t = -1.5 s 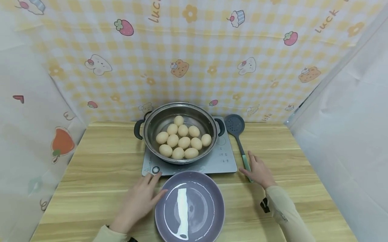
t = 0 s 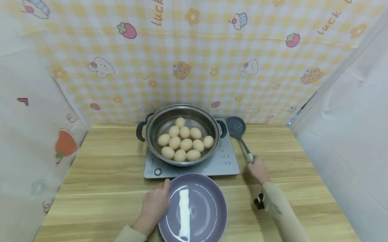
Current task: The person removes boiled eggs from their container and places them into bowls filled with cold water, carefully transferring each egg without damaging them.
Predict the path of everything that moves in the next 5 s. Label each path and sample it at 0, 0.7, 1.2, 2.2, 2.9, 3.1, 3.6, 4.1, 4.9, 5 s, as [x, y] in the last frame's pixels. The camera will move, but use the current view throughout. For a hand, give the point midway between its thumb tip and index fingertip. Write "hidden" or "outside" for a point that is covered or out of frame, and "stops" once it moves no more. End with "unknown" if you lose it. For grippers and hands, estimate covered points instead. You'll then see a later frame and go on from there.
gray slotted spoon with mint handle: [243, 143] [251, 128] [228, 117] [202, 120] [195, 125] [192, 127] [194, 131] [196, 135] [204, 138] [205, 139]
boiled egg: [180, 122] [180, 122] [180, 122] [180, 122] [175, 130] [176, 133] [174, 135] [175, 134] [182, 134] [184, 135]
right hand: [251, 164] [267, 152] [249, 142] [222, 130] [217, 135] [218, 137] [220, 143] [222, 147] [232, 152] [234, 153]

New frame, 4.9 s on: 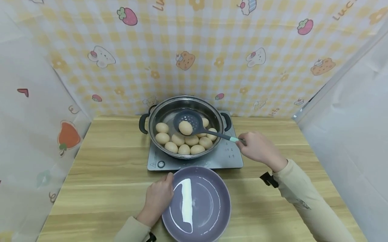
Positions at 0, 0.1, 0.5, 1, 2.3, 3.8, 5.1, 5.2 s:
gray slotted spoon with mint handle: [208, 132] [210, 134] [219, 140] [227, 156] [230, 188] [228, 179] [226, 122] [225, 122]
boiled egg: [186, 128] [187, 129] [194, 135] [201, 150] [201, 187] [194, 207] stops
right hand: [237, 146] [239, 148] [252, 157] [264, 175] [265, 213] [259, 205] [248, 143] [247, 142]

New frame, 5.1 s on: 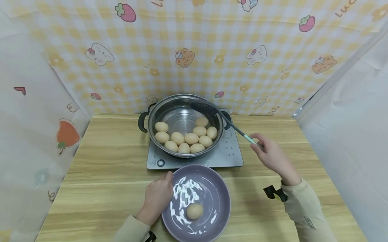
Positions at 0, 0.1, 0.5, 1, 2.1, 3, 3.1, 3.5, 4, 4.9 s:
gray slotted spoon with mint handle: [227, 121] [226, 121] [224, 122] [218, 126] [210, 134] [219, 135] [221, 137] [227, 149] [237, 169] [231, 186]
boiled egg: [202, 122] [202, 122] [202, 122] [194, 126] [184, 128] [191, 124] [192, 126] [195, 138] [202, 159] [197, 185]
right hand: [249, 142] [247, 141] [243, 140] [239, 143] [230, 148] [245, 152] [247, 156] [260, 170] [274, 194] [267, 211]

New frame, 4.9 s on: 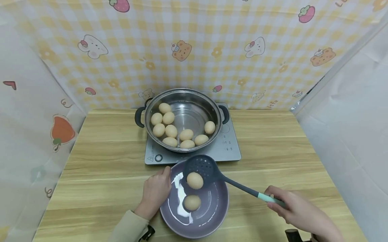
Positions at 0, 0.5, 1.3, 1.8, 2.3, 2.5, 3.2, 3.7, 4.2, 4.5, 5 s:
gray slotted spoon with mint handle: [229, 181] [224, 182] [228, 174] [227, 132] [218, 122] [214, 124] [208, 133] [202, 135] [198, 133] [195, 133] [188, 134]
boiled egg: [195, 180] [192, 191] [183, 194] stops
boiled egg: [170, 142] [170, 142] [170, 142] [170, 142] [170, 142] [170, 142] [170, 142] [170, 142] [170, 142] [170, 142] [161, 134]
right hand: [266, 205] [258, 203] [267, 195] [262, 156] [243, 143] [240, 145] [235, 150] [230, 151] [224, 147] [220, 145] [212, 145]

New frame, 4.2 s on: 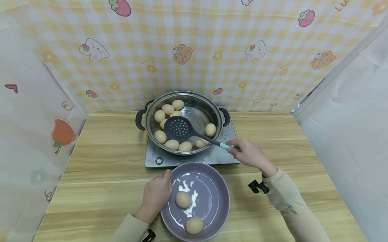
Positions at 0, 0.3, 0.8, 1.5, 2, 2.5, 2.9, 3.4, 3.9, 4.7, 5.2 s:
gray slotted spoon with mint handle: [199, 136] [195, 136] [188, 136] [193, 136] [205, 134] [215, 136] [225, 152] [234, 180] [233, 193] [232, 194] [232, 178]
boiled egg: [160, 136] [160, 136] [162, 139] [166, 129] [177, 126] [186, 126] [194, 143] [201, 178] [200, 199] [205, 210] [205, 210]
right hand: [225, 149] [221, 148] [213, 148] [220, 149] [233, 146] [243, 152] [258, 171] [272, 203] [270, 214] [270, 212] [272, 201]

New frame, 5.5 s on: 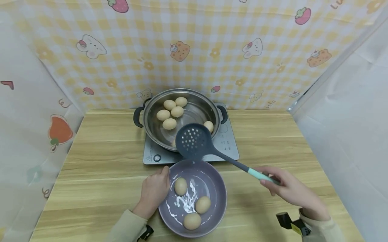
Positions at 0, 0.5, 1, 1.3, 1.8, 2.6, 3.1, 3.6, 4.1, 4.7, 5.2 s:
gray slotted spoon with mint handle: [221, 155] [202, 132] [197, 138] [197, 139] [195, 142] [198, 144] [207, 142] [222, 148] [236, 164] [242, 176] [240, 180]
boiled egg: [178, 143] [178, 143] [178, 143] [178, 143] [172, 142] [169, 138] [177, 133] [190, 138] [202, 154] [208, 171] [207, 181]
right hand: [255, 177] [230, 154] [226, 156] [225, 156] [223, 158] [226, 156] [235, 157] [253, 167] [271, 187] [279, 198] [275, 198]

